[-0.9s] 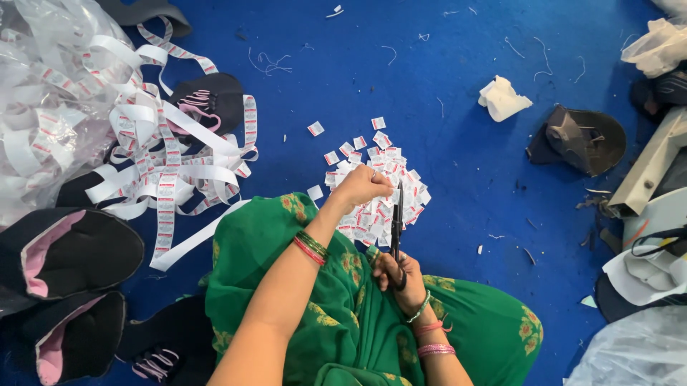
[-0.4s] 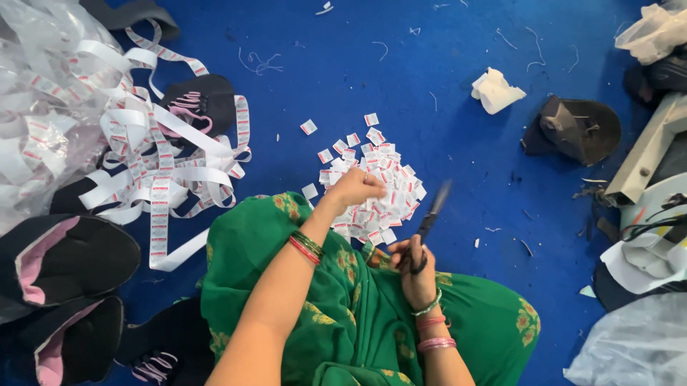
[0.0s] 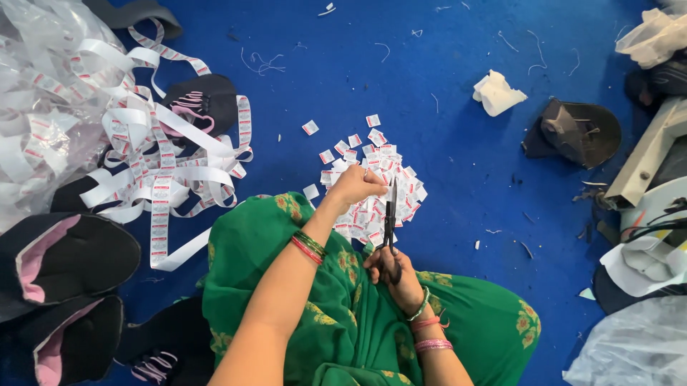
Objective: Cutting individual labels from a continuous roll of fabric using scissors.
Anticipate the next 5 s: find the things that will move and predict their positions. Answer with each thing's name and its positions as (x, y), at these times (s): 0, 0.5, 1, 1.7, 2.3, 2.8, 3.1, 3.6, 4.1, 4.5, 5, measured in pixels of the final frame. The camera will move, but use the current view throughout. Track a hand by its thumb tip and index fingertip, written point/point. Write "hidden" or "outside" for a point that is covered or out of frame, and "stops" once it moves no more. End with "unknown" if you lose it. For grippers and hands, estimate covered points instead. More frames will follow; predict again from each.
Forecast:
black-handled scissors: (390, 225) (418, 226) (392, 231) (423, 223) (390, 231) (413, 226) (427, 226) (389, 227) (435, 227) (390, 232) (392, 231)
left hand: (384, 190)/(384, 187) (391, 228)/(393, 225) (381, 183)/(383, 180) (394, 226)/(395, 225) (381, 186)/(383, 187) (391, 218)/(392, 216) (387, 199)/(386, 194) (384, 189)/(384, 187) (390, 229)/(391, 228) (381, 182)/(382, 181) (385, 194)/(386, 191)
right hand: (388, 248)/(373, 259) (401, 242)/(393, 248) (399, 246)/(374, 260) (403, 240)/(393, 244) (393, 247)/(370, 263) (399, 243)/(389, 251) (423, 237)/(401, 245) (387, 250)/(374, 260) (411, 240)/(404, 245) (397, 247)/(373, 259) (384, 250)/(378, 261)

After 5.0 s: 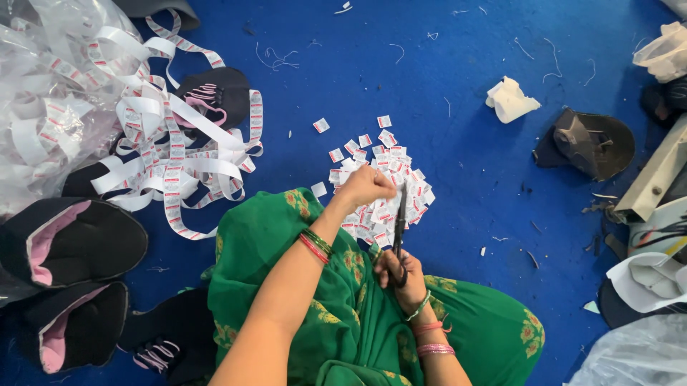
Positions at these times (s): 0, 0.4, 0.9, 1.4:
black-handled scissors: (399, 233) (437, 229) (392, 229) (392, 229)
right hand: (391, 251)/(384, 261) (428, 241)/(408, 247) (390, 252)/(377, 260) (385, 252)/(377, 262)

